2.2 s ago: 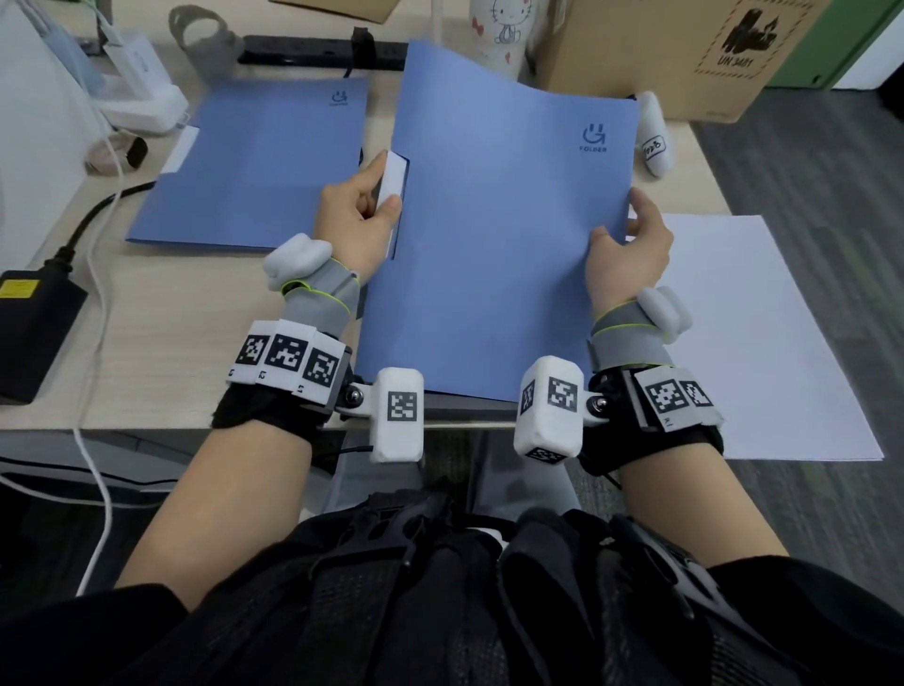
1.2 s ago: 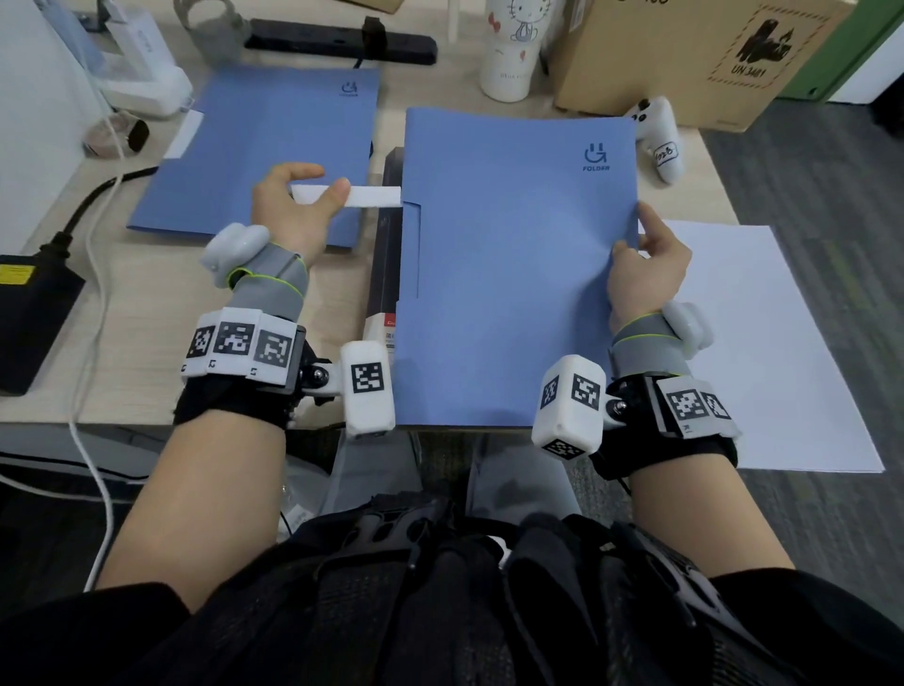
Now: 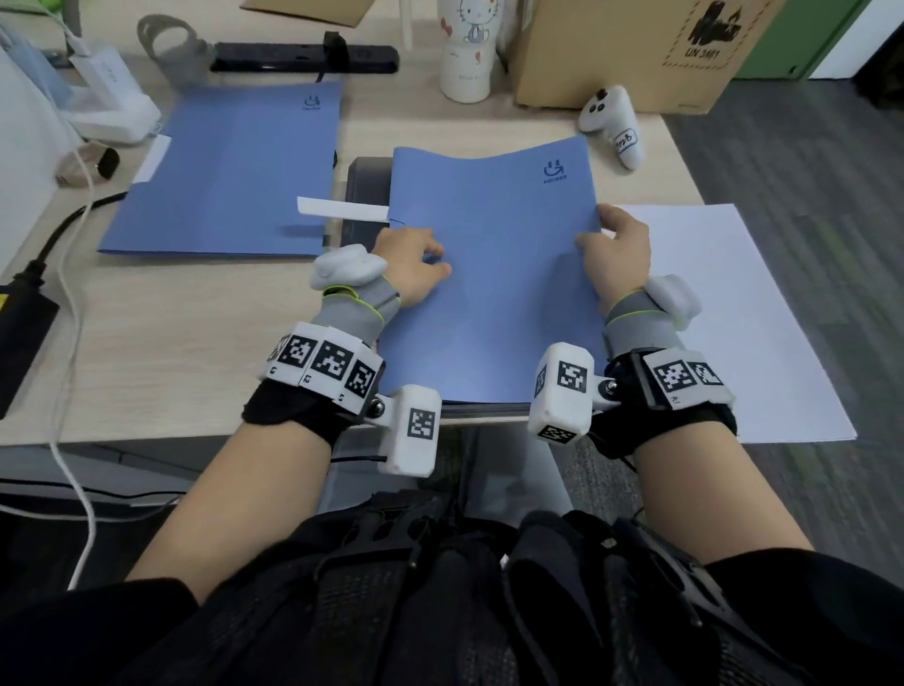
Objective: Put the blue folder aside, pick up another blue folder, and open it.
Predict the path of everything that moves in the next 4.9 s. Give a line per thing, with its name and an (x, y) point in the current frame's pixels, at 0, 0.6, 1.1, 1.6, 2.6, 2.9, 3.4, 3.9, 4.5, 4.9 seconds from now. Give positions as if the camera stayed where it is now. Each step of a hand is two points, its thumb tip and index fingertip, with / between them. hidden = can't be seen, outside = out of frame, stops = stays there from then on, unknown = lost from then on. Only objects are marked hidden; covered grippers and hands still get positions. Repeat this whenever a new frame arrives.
blue folder with white clip lever: (492, 269) (506, 270) (512, 259) (433, 290) (386, 263) (397, 260) (404, 259) stops
left hand: (447, 262)/(444, 265) (444, 256)/(446, 244) (449, 235)/(455, 216) (323, 133)/(400, 173) (109, 271)/(103, 238) (165, 267)/(158, 232) (278, 271)/(272, 232) (356, 281)/(347, 232) (370, 278)/(360, 232) (370, 275)/(365, 231)
right hand: (578, 242)/(573, 217) (625, 263)/(611, 248) (603, 207)/(592, 165) (362, 166)/(393, 98) (234, 308)/(277, 238) (264, 272)/(283, 241) (381, 262)/(394, 256) (420, 261)/(409, 225) (396, 271)/(398, 228) (401, 272)/(397, 232)

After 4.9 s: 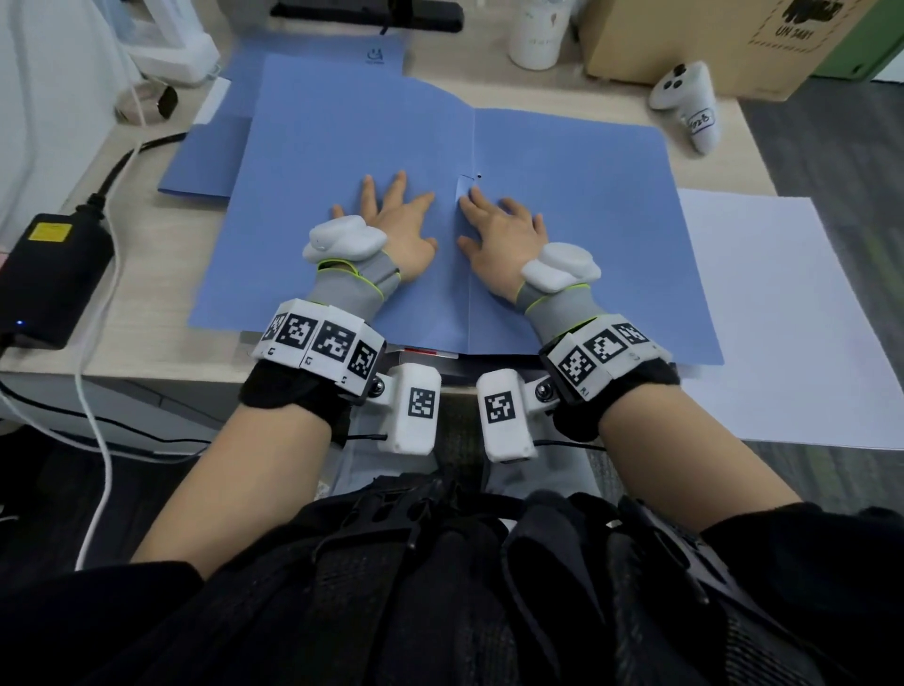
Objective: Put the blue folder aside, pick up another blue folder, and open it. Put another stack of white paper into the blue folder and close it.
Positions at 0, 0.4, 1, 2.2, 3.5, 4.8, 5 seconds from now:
blue folder with white clip lever: (469, 226) (452, 207) (456, 219) stops
thin stack of white paper: (777, 315) (777, 315) (777, 315) (765, 296) (774, 272) (791, 117) (745, 113)
left hand: (431, 238)/(428, 192) (510, 211)/(511, 168) (705, 282)/(719, 268) (768, 287)/(745, 294) (734, 269)/(748, 279) (664, 86)/(665, 111) (582, 96)/(604, 91)
right hand: (462, 238)/(460, 197) (560, 217)/(551, 206) (775, 301)/(792, 271) (820, 303)/(817, 306) (824, 292)/(841, 256) (849, 188)/outside (764, 211)/(770, 218)

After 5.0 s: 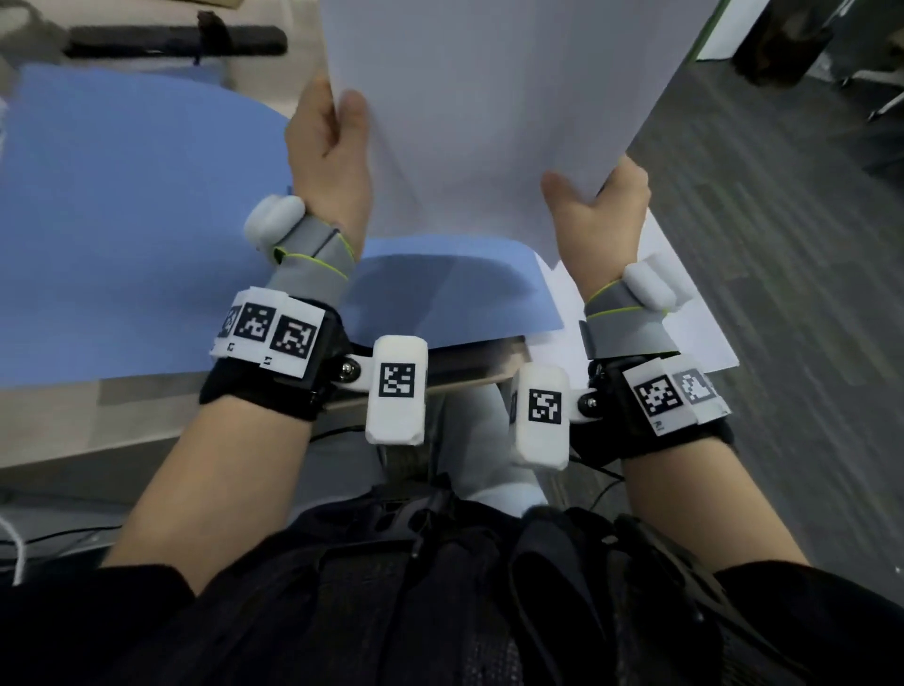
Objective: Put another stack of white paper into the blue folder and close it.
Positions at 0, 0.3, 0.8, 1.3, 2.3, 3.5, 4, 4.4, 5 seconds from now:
blue folder with white clip lever: (282, 233) (282, 233) (282, 233) (301, 246) (306, 247) (301, 248) (291, 247) (273, 247) (323, 256)
thin stack of white paper: (501, 99) (482, 107) (430, 159) (419, 220) (416, 230) (424, 237) stops
left hand: (354, 102)/(370, 95) (349, 129)/(363, 157) (296, 182)/(330, 196) (280, 230)/(303, 212) (284, 248)/(324, 231) (214, 243)/(222, 191) outside outside/(5, 238) (172, 158)/(223, 139)
right hand: (548, 184)/(557, 189) (504, 184)/(513, 213) (484, 198)/(496, 192) (464, 235)/(481, 235) (451, 246)/(476, 231) (285, 279)/(313, 244) (223, 280)/(268, 217) (220, 263)/(270, 216) (231, 165)/(244, 135)

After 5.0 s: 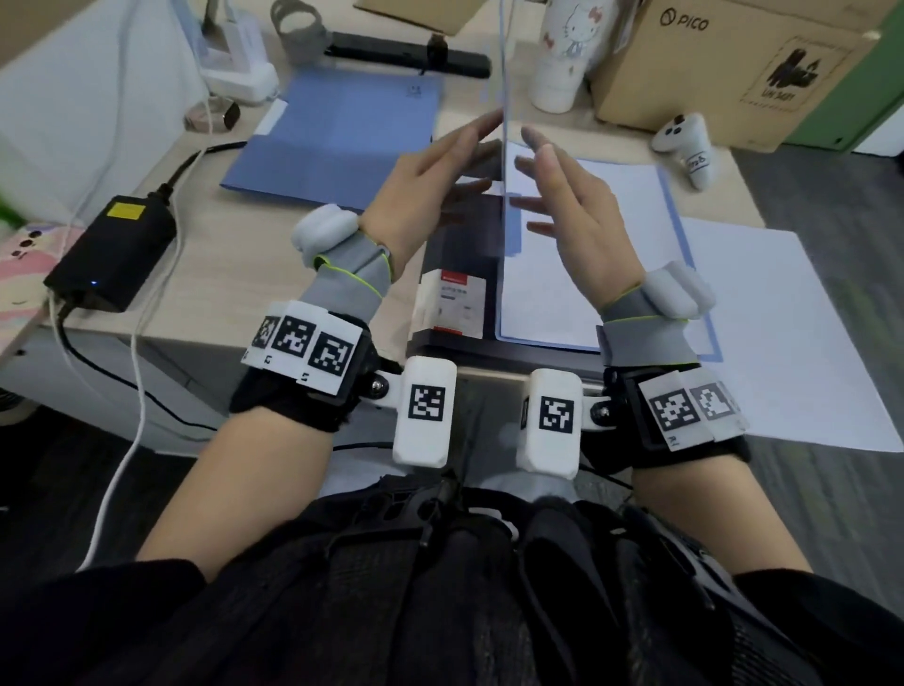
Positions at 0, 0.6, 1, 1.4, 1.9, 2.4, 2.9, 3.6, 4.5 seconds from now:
blue folder with white clip lever: (544, 240) (635, 235) (628, 255) (606, 255) (595, 247) (594, 242) (602, 215) (603, 206) (595, 198)
left hand: (475, 137)/(508, 131) (599, 222)/(612, 229) (601, 251)/(596, 263) (579, 249)/(587, 256) (559, 223)/(559, 222) (533, 189)/(534, 184) (473, 169)/(483, 173) (477, 150)/(482, 163) (481, 172)/(483, 169)
right hand: (535, 148)/(518, 131) (828, 192)/(762, 158) (738, 276)/(737, 302) (712, 305)/(701, 288) (656, 252)/(679, 263) (665, 234)/(692, 222) (677, 225)/(706, 203) (680, 218)/(710, 196) (659, 215)/(680, 199)

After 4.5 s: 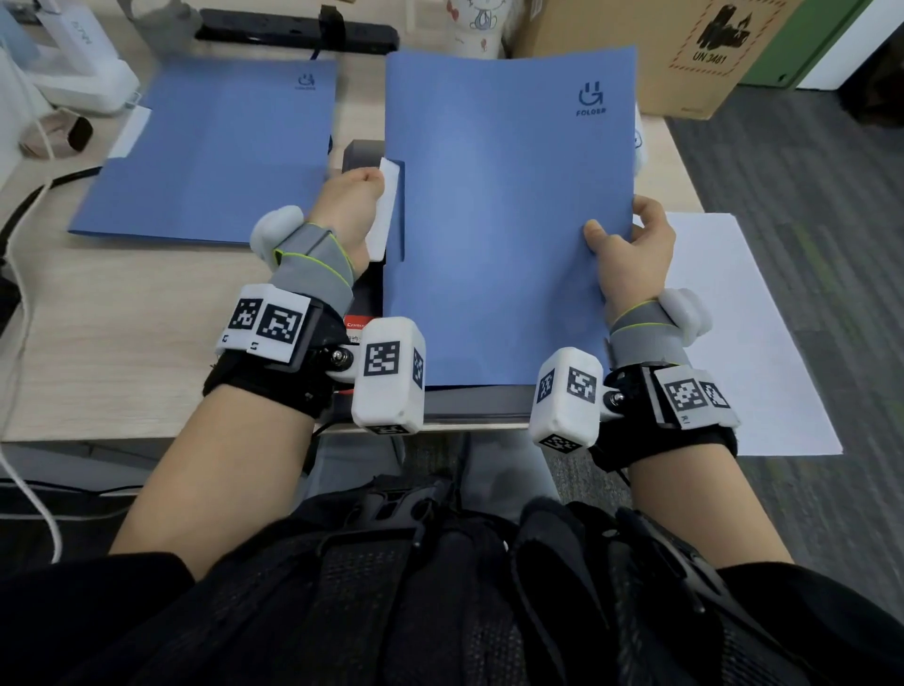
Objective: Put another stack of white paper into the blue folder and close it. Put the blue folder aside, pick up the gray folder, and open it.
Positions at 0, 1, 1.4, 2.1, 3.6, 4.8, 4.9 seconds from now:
blue folder with white clip lever: (508, 215) (439, 221) (336, 194) (228, 140) (211, 147) stops
translucent gray folder with metal clips: (367, 290) (367, 290) (367, 290) (367, 290) (367, 290) (437, 297) (440, 293)
left hand: (378, 191)/(381, 186) (322, 227)/(342, 214) (228, 209)/(242, 194) (115, 124)/(130, 153) (202, 124)/(178, 98) (369, 238)/(357, 231) (368, 237)/(362, 225)
right hand: (582, 226)/(604, 203) (536, 224)/(552, 186) (422, 204)/(409, 177) (297, 152)/(314, 137) (268, 135)/(310, 102) (503, 283)/(547, 246) (511, 280)/(552, 247)

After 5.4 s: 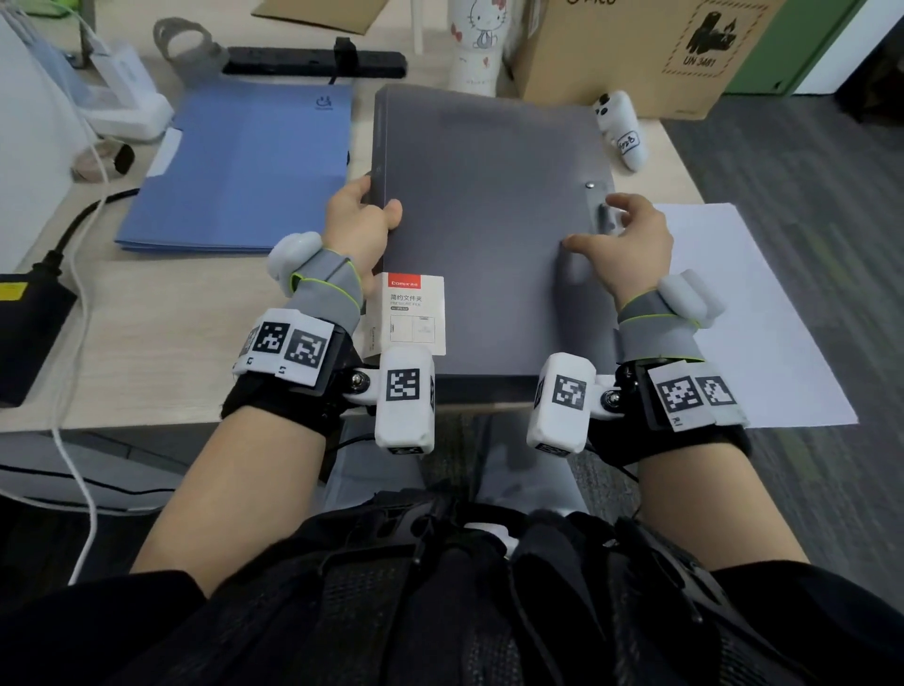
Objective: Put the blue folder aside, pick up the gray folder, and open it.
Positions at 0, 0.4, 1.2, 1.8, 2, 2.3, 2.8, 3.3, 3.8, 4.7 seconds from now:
translucent gray folder with metal clips: (494, 233) (532, 250) (546, 261) (573, 256) (572, 242) (569, 227) (489, 262) (434, 273) (430, 270) (453, 262)
left hand: (393, 210)/(394, 181) (441, 226)/(442, 204) (464, 248)/(461, 223) (481, 258)/(452, 246) (498, 259)/(469, 252) (492, 254)/(465, 237) (399, 125)/(439, 165) (194, 156)/(248, 162) (190, 273)/(217, 262) (211, 272)/(222, 272)
right hand: (567, 233)/(607, 196) (610, 249)/(646, 216) (669, 285)/(670, 281) (748, 252)/(723, 235) (701, 244)/(686, 218) (671, 174)/(655, 168) (446, 85)/(443, 68) (231, 178)/(281, 139) (212, 270)/(248, 208) (320, 266)/(385, 210)

